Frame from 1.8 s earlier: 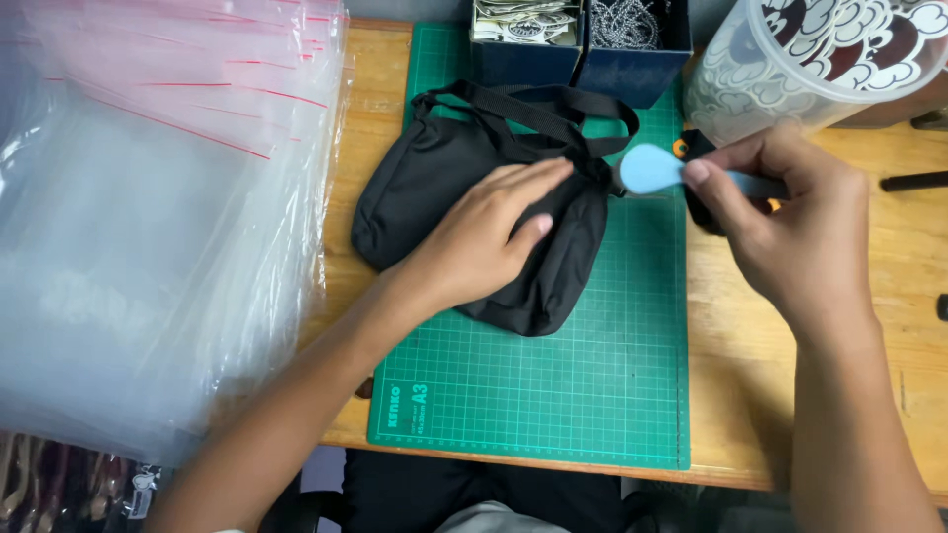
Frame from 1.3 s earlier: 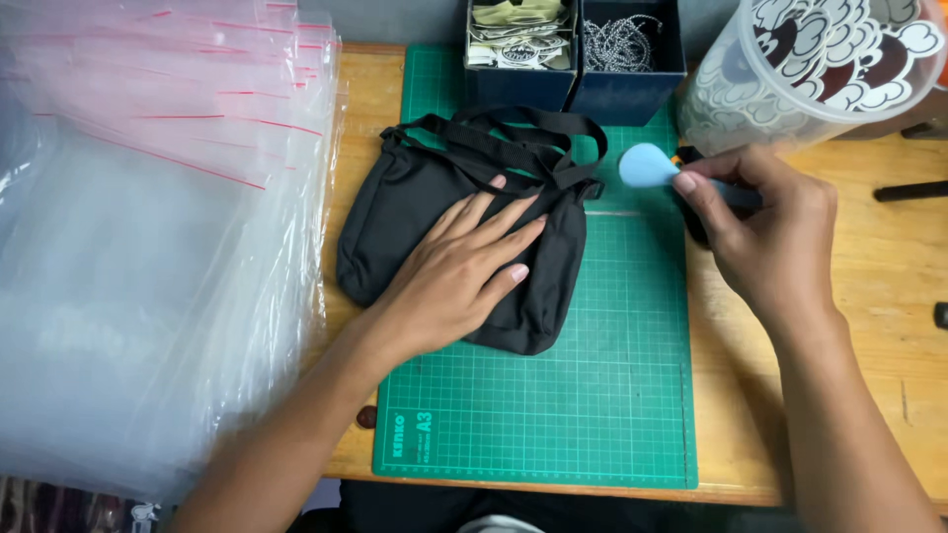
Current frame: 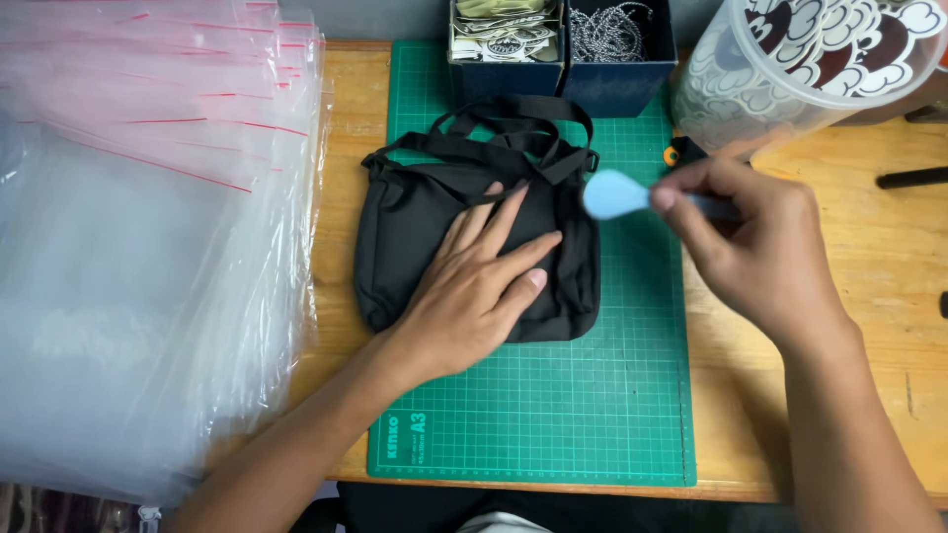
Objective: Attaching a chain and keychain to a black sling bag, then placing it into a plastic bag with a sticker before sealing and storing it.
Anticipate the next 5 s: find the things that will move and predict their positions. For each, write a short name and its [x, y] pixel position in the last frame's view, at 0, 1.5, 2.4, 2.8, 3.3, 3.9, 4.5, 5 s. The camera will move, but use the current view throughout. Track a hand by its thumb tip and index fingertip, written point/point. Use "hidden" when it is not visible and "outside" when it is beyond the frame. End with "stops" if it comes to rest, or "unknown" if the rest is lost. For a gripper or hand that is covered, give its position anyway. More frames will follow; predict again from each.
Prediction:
black sling bag: [477, 252] [547, 239] [549, 264] [553, 266] [549, 264] [544, 257] [552, 248] [561, 231]
light blue brush: [652, 200] [589, 123] [522, 189] [607, 179] [508, 246] [511, 239] [527, 228] [531, 243]
left hand: [542, 273]/[561, 235] [436, 204]/[428, 187] [450, 202]/[451, 200] [445, 209]/[440, 206] [433, 211]/[428, 201] [438, 198]/[427, 193] [445, 306]/[434, 311] [458, 282]/[462, 274]
right hand: [658, 196]/[661, 201] [601, 116]/[598, 118] [528, 189]/[523, 184] [621, 177]/[616, 173] [515, 244]/[508, 243] [513, 255]/[508, 256] [537, 228]/[528, 224] [538, 242]/[534, 236]

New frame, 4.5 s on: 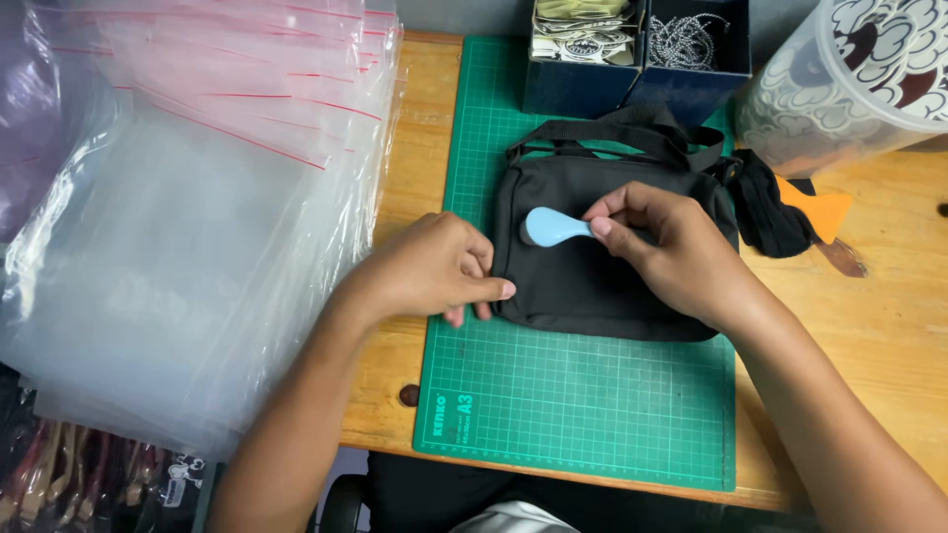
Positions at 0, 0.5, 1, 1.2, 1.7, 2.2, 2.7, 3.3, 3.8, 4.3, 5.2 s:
black sling bag: [613, 249] [626, 233] [623, 242] [624, 233] [622, 240] [623, 240] [621, 247] [622, 245] [612, 249] [606, 253] [601, 260]
light blue brush: [587, 228] [595, 242] [608, 226] [579, 249] [592, 208] [587, 248] [618, 193] [573, 257] [567, 287] [561, 290] [585, 314]
left hand: [503, 296]/[490, 300] [520, 274]/[522, 266] [508, 277]/[506, 275] [512, 273]/[514, 267] [513, 274]/[504, 269] [513, 284]/[495, 267] [498, 273]/[486, 293] [512, 282]/[515, 216] [497, 288]/[520, 204] [497, 287]/[520, 201] [509, 311]/[518, 199]
right hand: [597, 229]/[586, 224] [602, 242]/[597, 236] [625, 222]/[617, 230] [585, 246]/[580, 247] [603, 206]/[600, 206] [593, 250]/[590, 243] [628, 199]/[632, 192] [576, 263]/[572, 256] [576, 286]/[570, 287] [560, 284]/[563, 289] [585, 310]/[594, 325]

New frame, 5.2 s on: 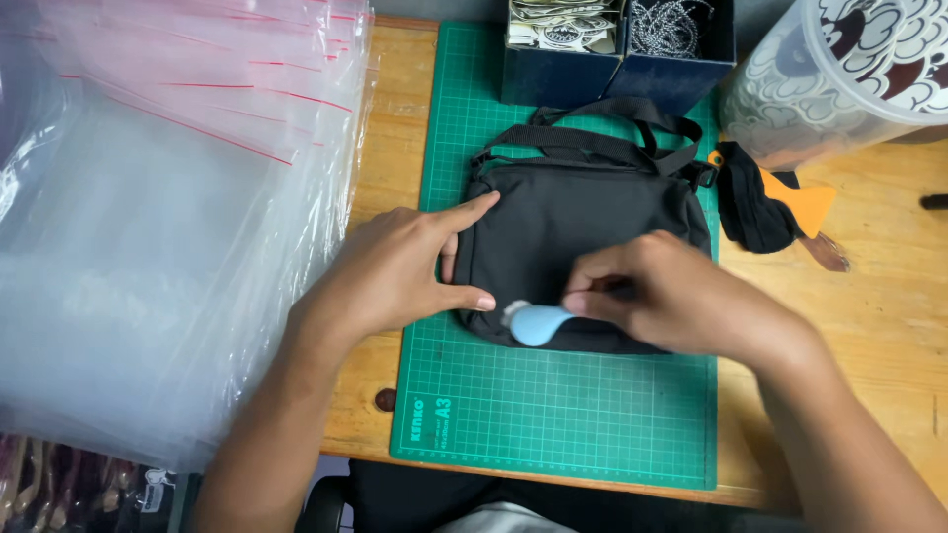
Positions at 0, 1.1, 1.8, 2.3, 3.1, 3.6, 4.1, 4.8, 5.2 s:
black sling bag: [584, 256] [576, 259] [577, 262] [570, 266] [559, 259] [415, 212] [646, 218] [559, 279] [540, 293]
light blue brush: [567, 312] [560, 245] [637, 196] [747, 140] [720, 167] [719, 178] [711, 182] [695, 190] [695, 190]
left hand: [489, 311]/[498, 194] [472, 325]/[481, 182] [470, 210]/[462, 195] [479, 223]/[461, 196] [463, 195]/[453, 180] [291, 123]/outside [582, 377]/[643, 270] [461, 222]/[404, 228] [466, 200]/[429, 204]
right hand: [567, 309]/[577, 323] [567, 247]/[549, 238] [662, 207]/[638, 186] [762, 139]/[755, 127] [756, 173]/[739, 168] [712, 181]/[732, 200] [749, 206]/[629, 167] [632, 274]/[697, 298] [625, 263]/[675, 268]

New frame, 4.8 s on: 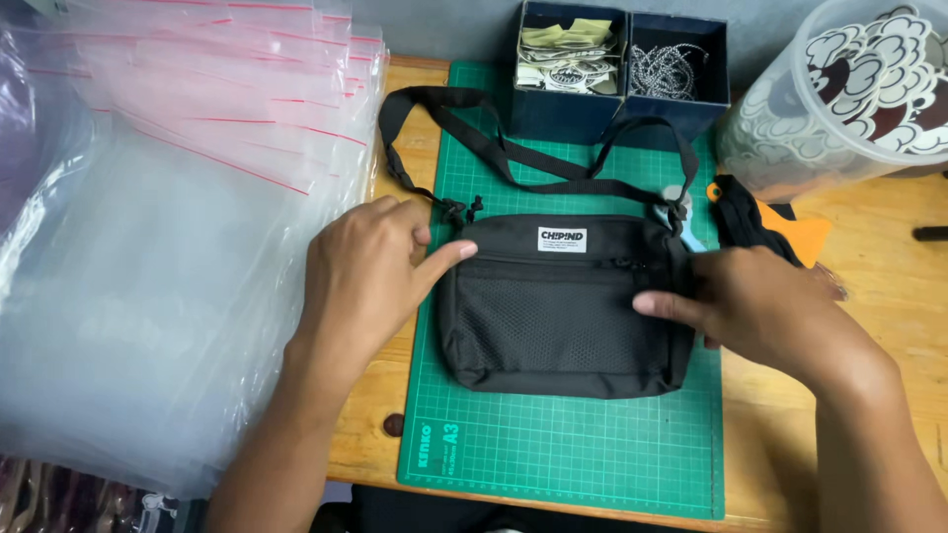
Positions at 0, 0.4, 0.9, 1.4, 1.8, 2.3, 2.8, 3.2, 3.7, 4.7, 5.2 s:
black sling bag: [566, 305] [547, 319] [551, 318] [534, 316] [536, 321] [530, 327] [525, 327] [520, 349] [528, 342] [533, 321] [532, 318]
left hand: [470, 249]/[415, 254] [476, 228]/[440, 231] [544, 283]/[560, 255] [620, 245]/[607, 252] [626, 255]/[630, 251] [462, 256]/[441, 245] [441, 278]/[420, 239] [441, 263]/[436, 243] [447, 259]/[450, 252] [633, 241]/[625, 224] [623, 227]/[621, 217]
right hand: [637, 300]/[701, 325] [630, 290]/[679, 296] [638, 242]/[640, 237] [622, 269]/[633, 221] [618, 277]/[634, 219] [657, 227]/[674, 231] [457, 234]/[443, 230] [484, 251]/[485, 235] [616, 263]/[632, 252] [649, 222]/[641, 207] [668, 32]/[654, 24]

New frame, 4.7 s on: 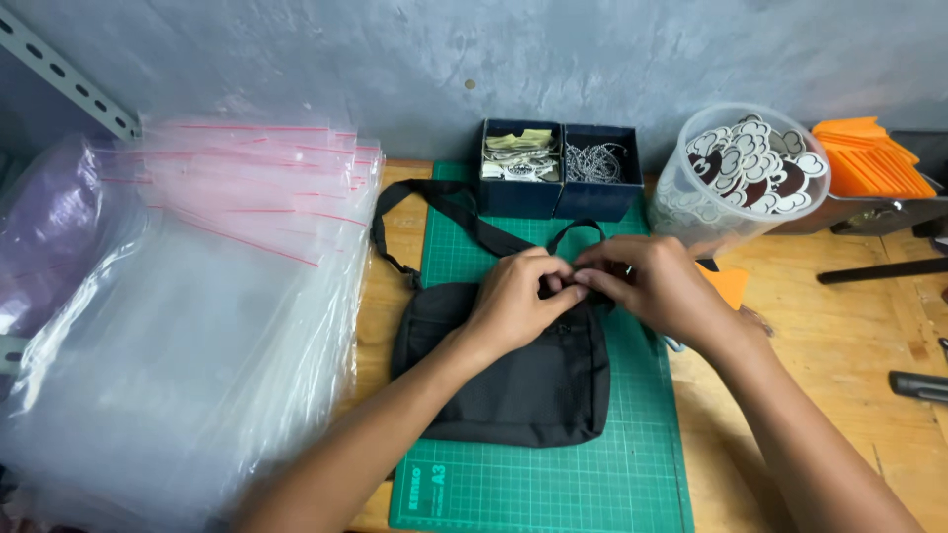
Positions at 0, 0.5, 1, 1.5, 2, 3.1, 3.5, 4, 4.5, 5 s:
left hand: [579, 293]/[572, 280] [569, 282]/[567, 274] [571, 281]/[568, 276] [570, 282]/[566, 279] [572, 283]/[566, 278] [566, 283]/[574, 273] [560, 261]/[571, 257] [586, 304]/[589, 278] [570, 276]/[576, 263] [573, 276]/[578, 264]
right hand: [585, 275]/[579, 264] [592, 139]/[581, 134] [583, 137]/[590, 142] [580, 131]/[589, 130] [576, 126]/[579, 135] [595, 273]/[594, 263] [589, 284]/[586, 255] [608, 276]/[608, 244] [596, 281]/[603, 246] [588, 281]/[597, 249]

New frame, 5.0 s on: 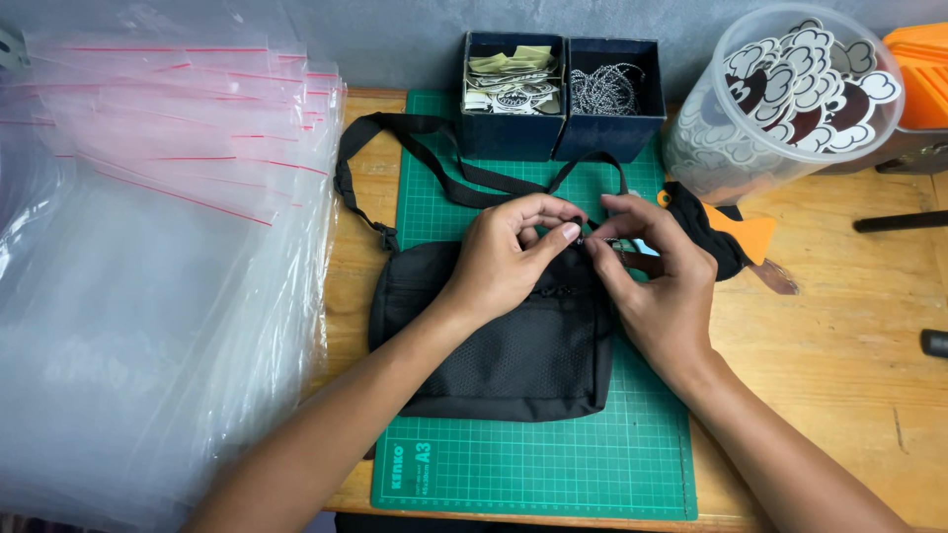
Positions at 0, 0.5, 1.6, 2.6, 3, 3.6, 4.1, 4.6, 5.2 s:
small silver ball chain: [584, 241] [582, 242] [583, 245] [577, 247] [580, 250] [586, 244] [611, 227] [627, 224] [609, 218]
left hand: [574, 230]/[581, 215] [572, 232]/[580, 218] [574, 233]/[577, 217] [574, 236]/[575, 220] [566, 255]/[578, 228] [565, 238]/[585, 210] [604, 234]/[603, 215] [614, 244]/[618, 242] [608, 237]/[610, 236]
right hand: [593, 237]/[606, 198] [588, 242]/[598, 201] [589, 248]/[597, 197] [586, 247]/[596, 197] [587, 250]/[593, 208] [604, 236]/[598, 220] [612, 226]/[609, 222] [641, 208]/[645, 193] [794, 73]/[817, 58]

